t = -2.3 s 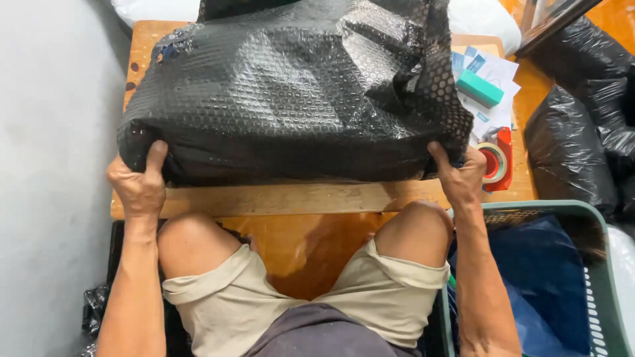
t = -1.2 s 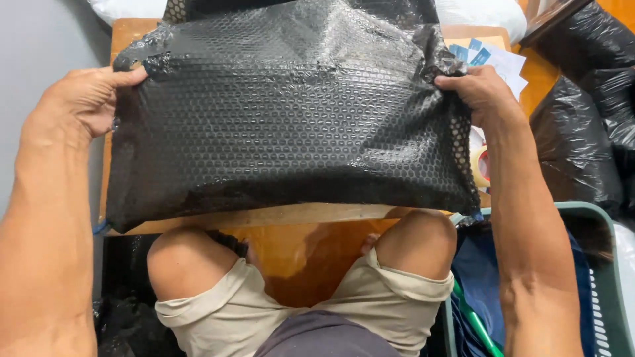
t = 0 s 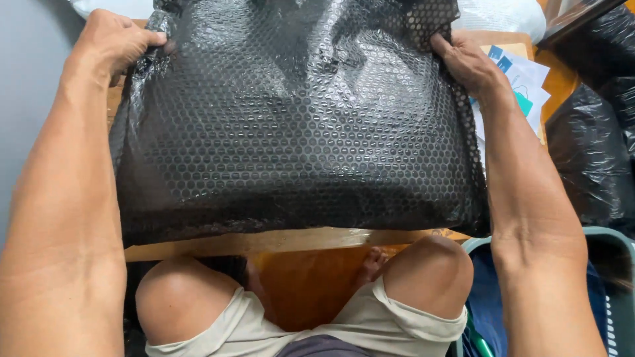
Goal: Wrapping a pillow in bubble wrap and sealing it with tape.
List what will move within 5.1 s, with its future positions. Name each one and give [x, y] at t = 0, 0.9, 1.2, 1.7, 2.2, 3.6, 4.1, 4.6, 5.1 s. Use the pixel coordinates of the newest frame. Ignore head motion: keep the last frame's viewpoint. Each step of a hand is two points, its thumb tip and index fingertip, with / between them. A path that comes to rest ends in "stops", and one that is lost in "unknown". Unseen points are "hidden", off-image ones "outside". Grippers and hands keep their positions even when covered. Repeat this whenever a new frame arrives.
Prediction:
pillow in black bubble wrap: [298, 129] [292, 130] [294, 132] [293, 135] [289, 136] [273, 212] [274, 231] [261, 238] [283, 213]
left hand: [160, 39]/[154, 39] [156, 44]/[153, 44] [158, 42]/[155, 39] [162, 31]/[147, 35] [132, 27]/[129, 39] [55, 304]/outside [51, 300]/outside outside/[11, 224] [61, 224]/[70, 215]
right hand: [434, 37]/[424, 53] [421, 49]/[424, 63] [420, 57]/[422, 62] [410, 53]/[414, 54] [427, 37]/[423, 49] [513, 257]/[518, 260] [498, 218]/[525, 190] [498, 226]/[507, 210] [523, 167]/[507, 165]

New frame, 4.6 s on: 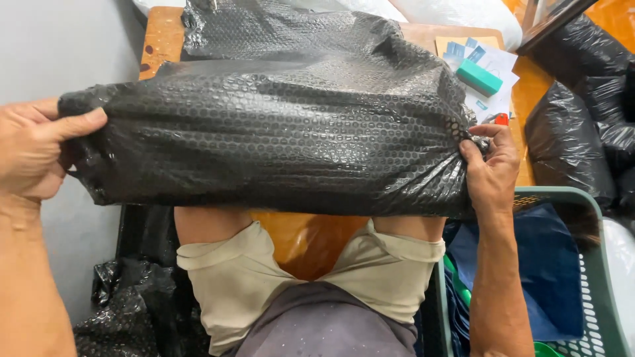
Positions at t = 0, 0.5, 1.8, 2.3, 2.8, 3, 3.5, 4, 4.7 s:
pillow in black bubble wrap: [278, 137] [294, 136] [295, 132] [300, 137] [301, 88] [301, 101] [297, 107] [303, 98] [298, 107]
left hand: [95, 116]/[102, 109] [125, 132]/[131, 129] [162, 48]/[143, 64] [179, 79]/[179, 84] [164, 45]/[166, 59] [168, 52]/[163, 69] [160, 21]/[152, 24] [166, 14]/[158, 16] [181, 36]/[175, 35]
right hand: [465, 147]/[470, 131] [484, 102]/[477, 111] [450, 65]/[456, 74] [428, 85]/[426, 97] [449, 43]/[444, 38] [446, 56]/[446, 59] [435, 30]/[437, 29] [435, 25]/[432, 21] [425, 35]/[424, 43]

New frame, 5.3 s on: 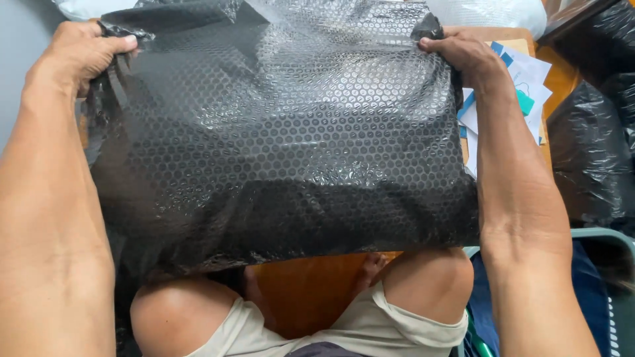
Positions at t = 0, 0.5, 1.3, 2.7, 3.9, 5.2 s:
pillow in black bubble wrap: [283, 139] [269, 102] [292, 259] [285, 205] [283, 206] [280, 187]
left hand: [129, 46]/[126, 46] outside [27, 336]/outside [62, 271]/[61, 246] [66, 214]/[54, 198] [328, 135]/[308, 111]
right hand: [424, 43]/[422, 43] [592, 19]/[590, 2] [533, 275]/[531, 263] [544, 236]/[511, 217] [506, 152]/[511, 140] [471, 163]/[474, 171]

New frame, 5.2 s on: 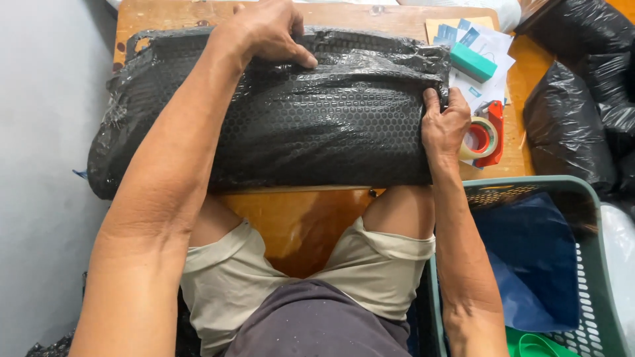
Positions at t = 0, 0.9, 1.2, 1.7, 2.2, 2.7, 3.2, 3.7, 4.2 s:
pillow in black bubble wrap: [273, 114] [280, 114] [274, 113] [271, 118] [275, 117] [277, 112] [286, 120] [287, 113] [275, 114]
left hand: [310, 66]/[295, 48] [304, 69]/[289, 49] [306, 71]/[292, 48] [302, 73]/[286, 51] [301, 74]/[285, 55] [303, 71]/[288, 52] [293, 58]/[279, 50] [150, 22]/[122, 63] [122, 71]/[115, 60]
right hand: [431, 92]/[434, 100] [297, 99]/[317, 54] [359, 75]/[372, 48] [479, 165]/[489, 168] [498, 163]/[497, 168] [512, 173]/[520, 155] [280, 102]/[294, 52] [273, 107]/[293, 56] [269, 108]/[290, 56]

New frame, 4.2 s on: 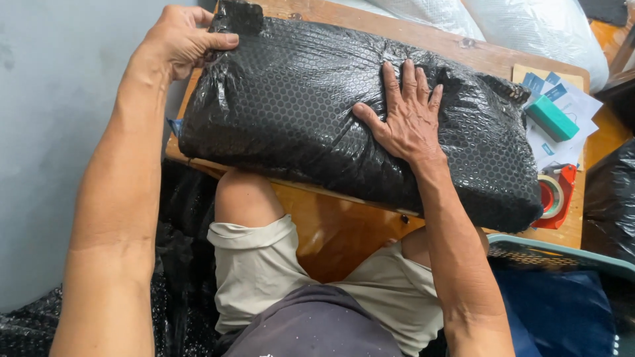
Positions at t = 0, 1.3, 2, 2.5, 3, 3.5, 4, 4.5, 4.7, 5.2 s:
pillow in black bubble wrap: [357, 117] [368, 115] [376, 98] [374, 109] [365, 110] [369, 110] [369, 110] [370, 107] [374, 105] [360, 110]
left hand: [234, 40]/[228, 27] [388, 151]/[391, 92] [391, 156]/[391, 92] [402, 89]/[388, 69] [391, 84]/[391, 55] [402, 76]/[400, 65] [397, 67]/[401, 37] [394, 76]/[392, 53] [397, 79]/[394, 54] [390, 81]/[390, 54]
right hand: [357, 110]/[387, 65] [396, 69]/[423, 19] [435, 5]/[452, 30] [442, 34]/[448, 62] [396, 85]/[414, 56] [438, 63]/[459, 45] [398, 76]/[405, 60] [379, 97]/[405, 60] [381, 101]/[405, 64] [374, 105]/[401, 58]

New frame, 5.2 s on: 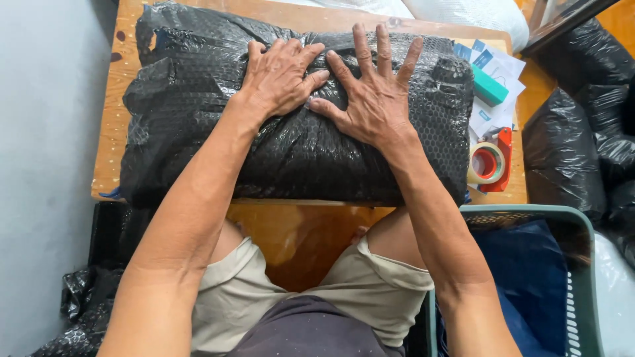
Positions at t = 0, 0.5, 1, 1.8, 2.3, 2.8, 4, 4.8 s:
red tape dispenser with clear tape: [490, 162] [490, 162] [490, 162] [490, 162] [490, 162] [564, 129] hidden [354, 79]
white and blue paper leaflet: hidden hidden hidden hidden hidden [521, 112] hidden [328, 28]
left hand: [324, 73]/[319, 43] [332, 82]/[327, 51] [337, 81]/[329, 47] [360, 110]/[350, 64] [363, 112]/[353, 68] [359, 111]/[350, 66] [346, 117]/[336, 56] [362, 129]/[335, 48]
right hand: [309, 106]/[330, 48] [319, 102]/[349, 47] [316, 98]/[353, 40] [346, 95]/[366, 54] [496, 149]/[528, 149] [567, 140]/[609, 123] unknown

